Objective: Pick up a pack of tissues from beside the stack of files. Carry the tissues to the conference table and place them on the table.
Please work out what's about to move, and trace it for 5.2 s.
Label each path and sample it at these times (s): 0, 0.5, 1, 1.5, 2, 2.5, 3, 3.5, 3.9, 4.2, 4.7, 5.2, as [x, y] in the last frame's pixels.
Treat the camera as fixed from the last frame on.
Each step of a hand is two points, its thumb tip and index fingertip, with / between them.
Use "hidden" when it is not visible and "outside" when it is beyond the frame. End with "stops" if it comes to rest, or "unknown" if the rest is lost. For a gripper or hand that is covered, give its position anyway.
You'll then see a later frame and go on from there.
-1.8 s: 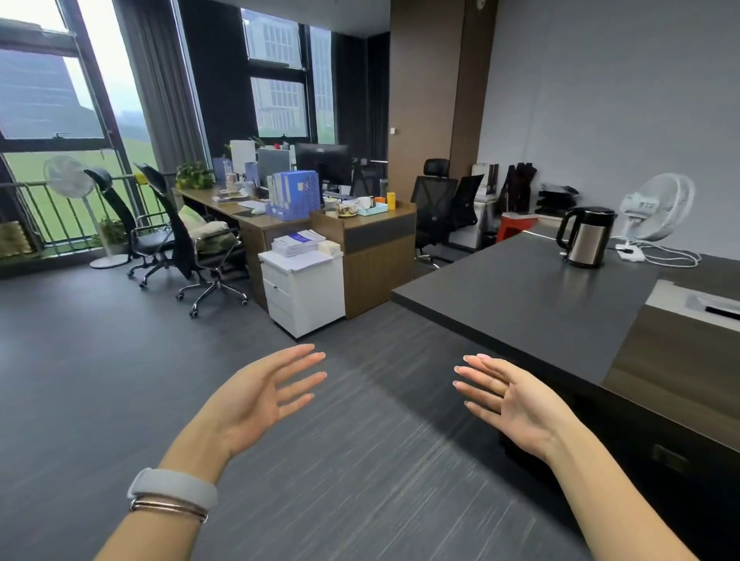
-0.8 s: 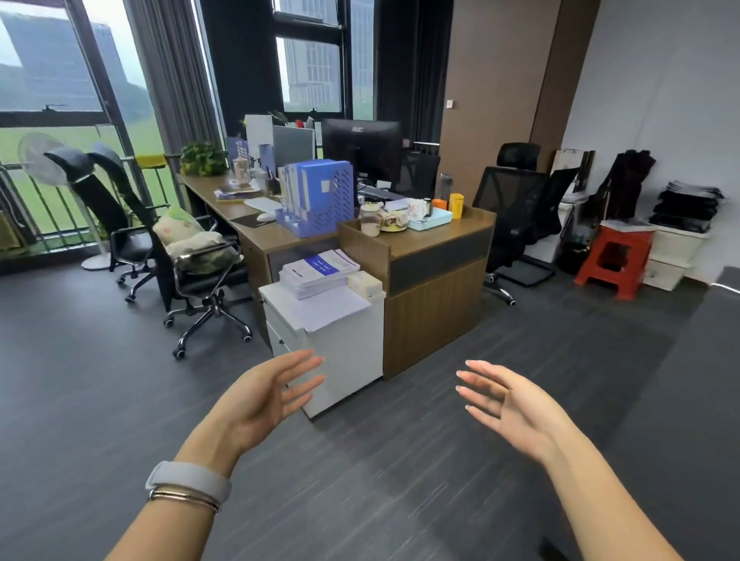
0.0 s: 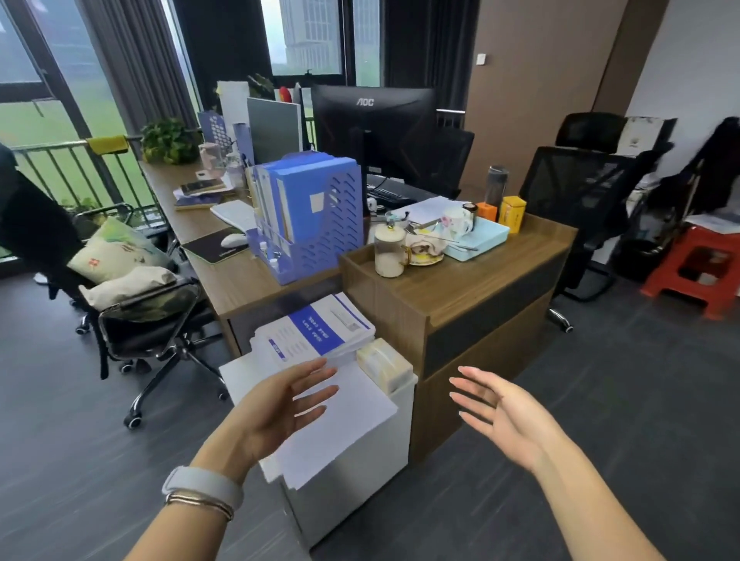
cream and white pack of tissues: [384, 364] [384, 364] [383, 363] [388, 359] [443, 328] outside hidden hidden hidden hidden hidden hidden
left hand: [318, 363]/[327, 358] [350, 315]/[353, 319] [368, 345]/[372, 342] [369, 338]/[373, 340] [417, 310]/[420, 307] outside unknown
right hand: [469, 371]/[456, 367] [416, 336]/[415, 338] [398, 363]/[411, 376] [403, 358]/[410, 361] [464, 326]/[468, 326] unknown

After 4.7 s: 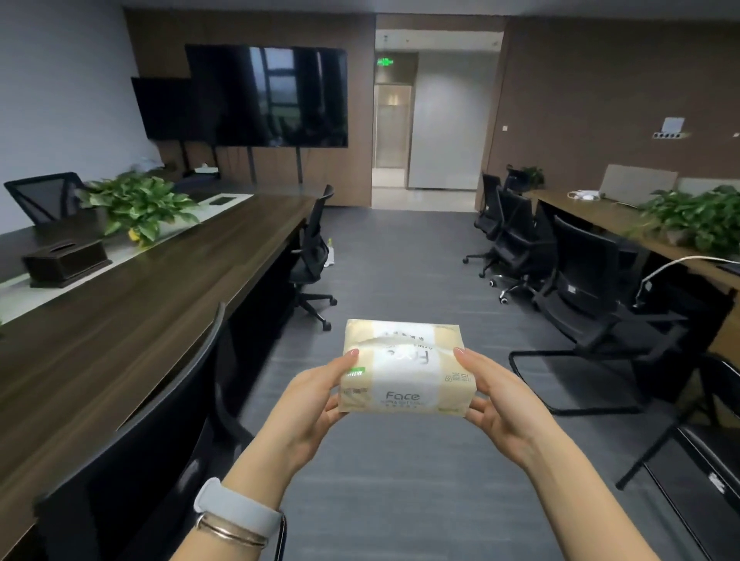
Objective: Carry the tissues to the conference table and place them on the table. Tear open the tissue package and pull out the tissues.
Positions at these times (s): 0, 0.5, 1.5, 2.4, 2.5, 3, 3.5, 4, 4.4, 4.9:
cream and white pack of tissues: [405, 368] [370, 244] [273, 191] [193, 214] [188, 221] [176, 246] [174, 245] [174, 249] [173, 249] [174, 243]
left hand: [359, 353]/[375, 363] [347, 240]/[356, 245] [258, 197]/[262, 198] [181, 226]/[184, 226] [176, 233]/[179, 232] [167, 257]/[168, 258] [176, 252]/[162, 251] [176, 253]/[157, 261] stops
right hand: [454, 352]/[439, 348] [394, 238]/[387, 240] [282, 191]/[276, 194] [191, 219]/[183, 224] [187, 226]/[180, 231] [177, 248]/[172, 253] [179, 256]/[172, 256] [196, 262]/[174, 256] [192, 262]/[174, 255] [176, 250]/[172, 245]

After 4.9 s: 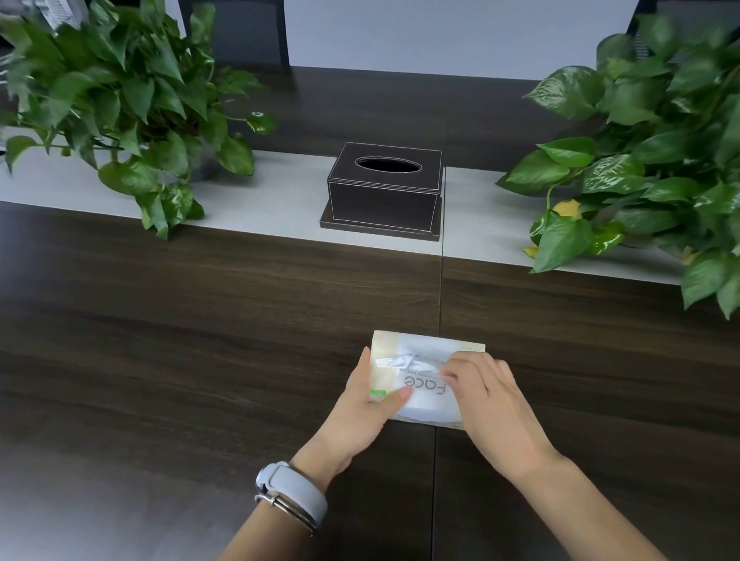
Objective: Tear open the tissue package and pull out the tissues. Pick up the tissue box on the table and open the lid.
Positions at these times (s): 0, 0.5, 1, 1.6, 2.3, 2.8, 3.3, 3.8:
dark brown leather tissue box: [385, 186] [385, 186] [385, 186] [385, 186] [386, 189] [390, 185] [333, 199] [241, 452]
white tissue sheet: [413, 364] [438, 355] [440, 341] [434, 347] stops
left hand: [415, 388]/[400, 349] [421, 379]/[404, 323] [397, 319]/[401, 312] [335, 286]/[341, 276] [353, 206]/[327, 185] [352, 202]/[345, 187] [235, 218]/[222, 202] [45, 416]/[121, 416]
right hand: [444, 381]/[442, 367] [447, 351]/[438, 343] [473, 347]/[466, 340] [512, 303]/[503, 287] [405, 216]/[428, 200] [410, 196]/[424, 188] [401, 197]/[409, 196] [317, 366]/[343, 425]

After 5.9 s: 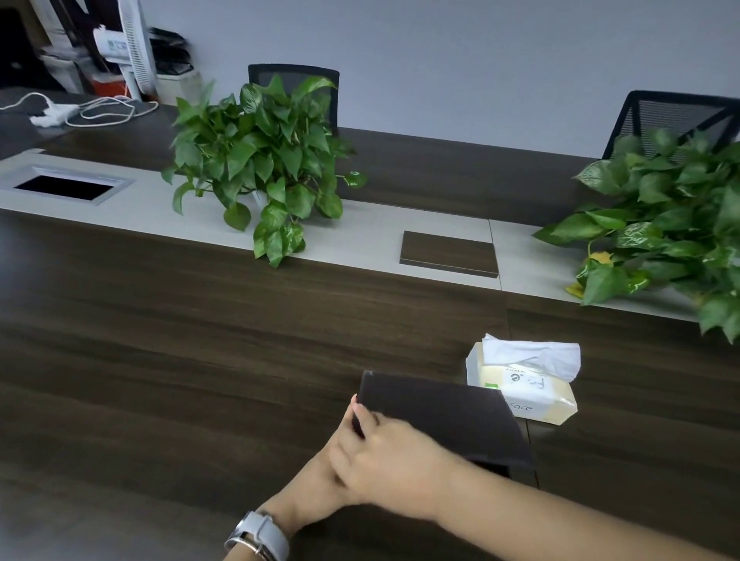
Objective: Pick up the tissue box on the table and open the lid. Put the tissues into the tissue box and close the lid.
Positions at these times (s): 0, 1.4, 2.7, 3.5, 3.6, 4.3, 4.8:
cream and white pack of tissues: [521, 384] [527, 381] [420, 426] [418, 430] [416, 430] [425, 432] hidden
dark brown leather tissue box: [439, 430] [414, 408] [424, 412] [423, 404] [424, 403] [432, 434] [426, 435]
white tissue sheet: [532, 355] [534, 352] [381, 437] hidden hidden hidden hidden
left hand: [382, 483]/[369, 409] [368, 320]/[361, 327] [360, 339]/[354, 375] [357, 346]/[368, 367] [357, 346]/[365, 368] [358, 381]/[361, 362] [359, 414]/[342, 383]
right hand: [367, 468]/[349, 437] [557, 421]/[567, 352] [402, 463]/[385, 415] [402, 468]/[371, 389] [396, 465]/[370, 391] [496, 362]/[463, 367] [487, 412]/[478, 384]

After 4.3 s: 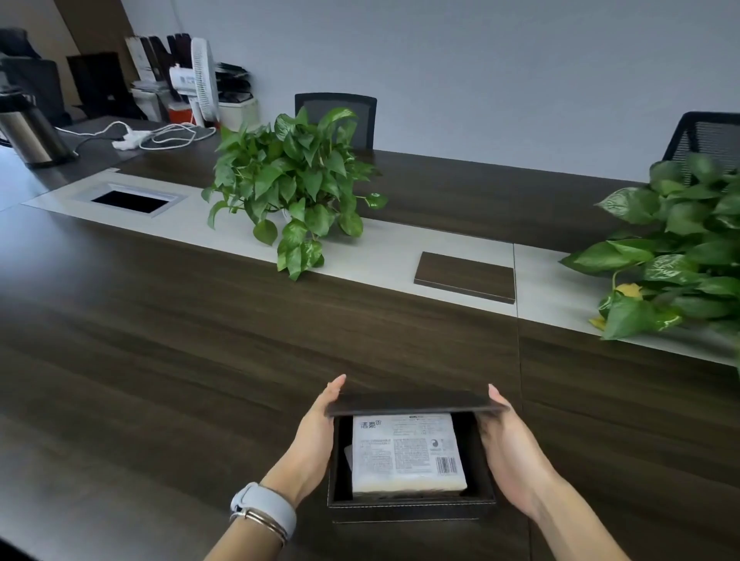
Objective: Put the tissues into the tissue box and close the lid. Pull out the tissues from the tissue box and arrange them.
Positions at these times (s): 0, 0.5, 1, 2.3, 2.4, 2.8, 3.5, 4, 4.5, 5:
dark brown leather tissue box: [412, 456] [408, 457] [408, 449] [426, 430] stops
white tissue sheet: hidden hidden hidden [420, 412] [419, 412] [417, 412] [409, 411] [418, 412] [415, 407] [413, 399]
left hand: [343, 395]/[352, 377] [344, 427]/[334, 396] [334, 394]/[357, 410] [382, 440]/[367, 400] [382, 440]/[367, 400] [382, 440]/[371, 402] [383, 438]/[366, 400] [383, 439]/[367, 401] stops
right hand: [482, 390]/[453, 391] [473, 441]/[469, 411] [478, 395]/[470, 409] [429, 399]/[433, 390] [427, 401]/[431, 398] [422, 402]/[422, 393] [413, 391]/[412, 390] [416, 419]/[422, 394] [414, 422]/[419, 380] [412, 430]/[425, 409]

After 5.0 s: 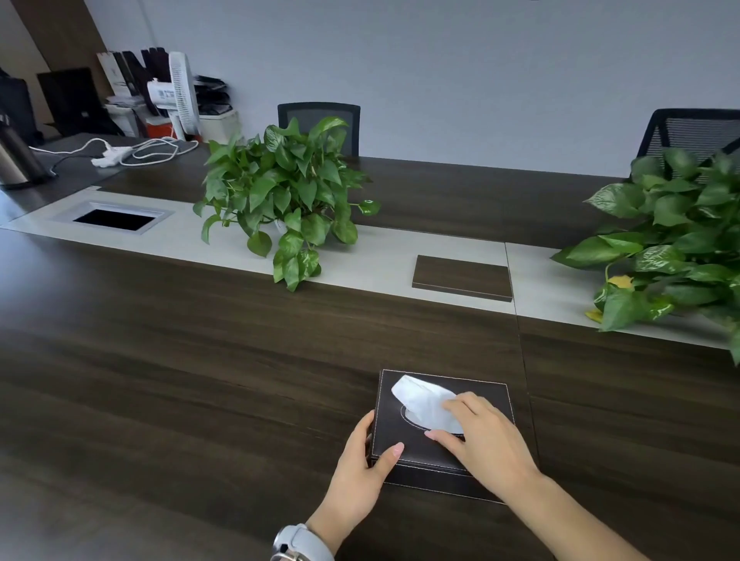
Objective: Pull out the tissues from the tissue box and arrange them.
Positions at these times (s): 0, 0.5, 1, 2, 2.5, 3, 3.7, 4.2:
dark brown leather tissue box: [442, 435] [442, 436] [443, 435] [464, 394] [475, 263] [467, 254] stops
white tissue sheet: [427, 404] [427, 404] [429, 409] [466, 361] [475, 237] [468, 232] stops
left hand: [400, 446]/[385, 410] [400, 446]/[382, 408] [400, 446]/[383, 407] [414, 375]/[406, 362] [435, 252]/[430, 249] [435, 244]/[437, 242] [435, 243]/[430, 241] [432, 246]/[425, 245]
right hand: [428, 435]/[439, 413] [438, 400]/[447, 390] [455, 402]/[454, 418] [520, 400]/[522, 401] [511, 260]/[509, 255] [502, 251]/[504, 253] [495, 255]/[507, 253] [494, 257]/[506, 255]

